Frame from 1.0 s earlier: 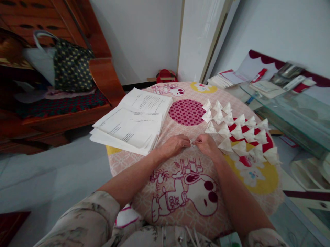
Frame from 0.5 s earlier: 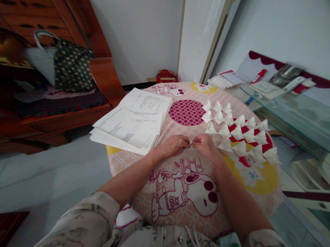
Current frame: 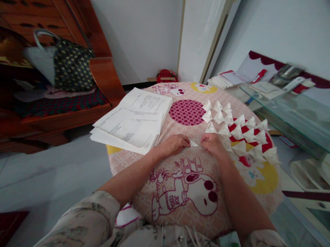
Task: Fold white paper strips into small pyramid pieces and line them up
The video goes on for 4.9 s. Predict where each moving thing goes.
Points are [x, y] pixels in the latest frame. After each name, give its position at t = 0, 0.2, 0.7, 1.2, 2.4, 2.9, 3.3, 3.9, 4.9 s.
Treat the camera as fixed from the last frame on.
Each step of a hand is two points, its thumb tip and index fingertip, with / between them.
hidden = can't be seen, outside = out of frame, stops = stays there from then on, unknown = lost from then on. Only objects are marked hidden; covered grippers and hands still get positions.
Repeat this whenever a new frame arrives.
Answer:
small folded white paper piece: [193, 144] [192, 143] [185, 144] [184, 143] [182, 143] [182, 143] [185, 143] [190, 141] [189, 165]
left hand: [184, 146]/[191, 149] [184, 145]/[191, 149] [179, 143]/[188, 146] [176, 141]/[187, 145] [175, 141]/[187, 145] [175, 141]/[188, 145] [177, 141]/[187, 145] [186, 143]/[185, 140] [192, 164]/[182, 167]
right hand: [202, 143]/[200, 143] [195, 139]/[193, 138] [189, 145]/[188, 142] [187, 145]/[187, 142] [182, 144]/[185, 140] [182, 144]/[185, 139] [189, 145]/[187, 140] [194, 145]/[192, 143] [192, 169]/[193, 174]

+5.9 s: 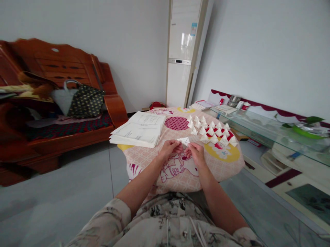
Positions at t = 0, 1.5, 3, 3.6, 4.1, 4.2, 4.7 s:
small folded white paper piece: [184, 141] [181, 145] [184, 147] [184, 148] [184, 150] stops
left hand: [181, 140]/[181, 145] [181, 142]/[179, 147] [183, 145]/[180, 148] [184, 146]/[182, 149] [184, 148]/[182, 150] stops
right hand: [188, 144]/[186, 149] [181, 149]/[182, 152] [186, 145]/[189, 153] [187, 146]/[184, 145] [186, 146]/[185, 151] [186, 146]/[185, 151] [186, 149]/[184, 149]

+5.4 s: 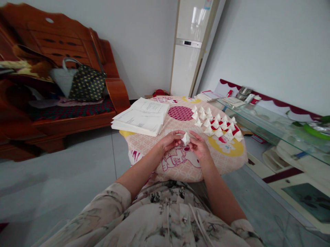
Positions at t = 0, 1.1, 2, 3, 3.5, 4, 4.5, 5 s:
left hand: [184, 139]/[185, 133] [187, 137]/[186, 140] [188, 141]/[183, 146] [187, 137]/[182, 141] [186, 134]/[180, 138] [187, 138]/[183, 141] [186, 137]/[182, 140] [183, 133]/[179, 139]
right hand: [190, 140]/[189, 132] [189, 137]/[188, 138] [188, 139]/[187, 142] [186, 140]/[187, 142] [184, 141]/[184, 146] stops

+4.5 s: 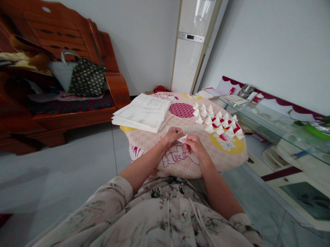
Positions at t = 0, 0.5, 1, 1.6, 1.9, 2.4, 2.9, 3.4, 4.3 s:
small folded white paper piece: [183, 139] [182, 137] [182, 138] [181, 138] [186, 131] [187, 132] [187, 132] [187, 137] [185, 137]
right hand: [183, 141]/[185, 146] [184, 139]/[185, 144] [185, 138]/[186, 144] [184, 138]/[185, 143] [189, 134]/[188, 140] [187, 136]/[186, 141] [187, 135]/[186, 139] [187, 140]/[186, 144] [188, 136]/[188, 139]

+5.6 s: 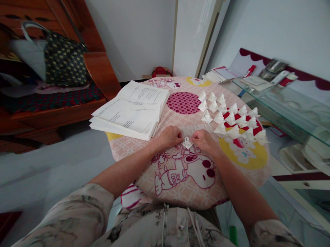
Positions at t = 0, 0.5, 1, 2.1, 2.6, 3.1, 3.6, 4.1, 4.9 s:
small folded white paper piece: [187, 143] [188, 144] [189, 143] [188, 143] [188, 145] [189, 136] [191, 135] [189, 132] [188, 137]
left hand: [181, 139]/[180, 140] [179, 143]/[187, 147] [179, 143]/[187, 146] [185, 141]/[188, 135] [186, 142]/[188, 138] [190, 135]/[184, 138] [189, 138]/[188, 139] [188, 146]/[190, 146] [186, 144]/[185, 145]
right hand: [191, 140]/[193, 143] [190, 141]/[192, 142] [195, 140]/[196, 140] [189, 141]/[187, 137] [189, 141]/[189, 140] [193, 134]/[195, 135] [191, 134]/[190, 133] [190, 136]/[186, 136] [188, 144]/[190, 150]

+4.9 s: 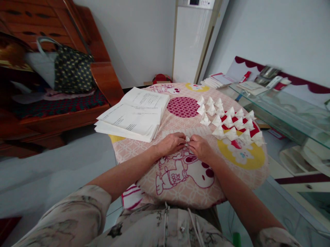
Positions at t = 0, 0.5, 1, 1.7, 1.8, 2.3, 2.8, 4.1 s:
left hand: [185, 145]/[185, 147] [182, 140]/[182, 141] [182, 138]/[180, 141] [181, 138]/[180, 139] [181, 138]/[183, 137] [183, 142]/[187, 146] [184, 141]/[187, 144] [190, 138]/[186, 142]
right hand: [188, 146]/[190, 151] [191, 142]/[191, 145] [191, 141]/[193, 144] [192, 141]/[193, 144] [192, 141]/[193, 144] [192, 142]/[192, 142] [193, 140]/[194, 142] [189, 138]/[192, 143]

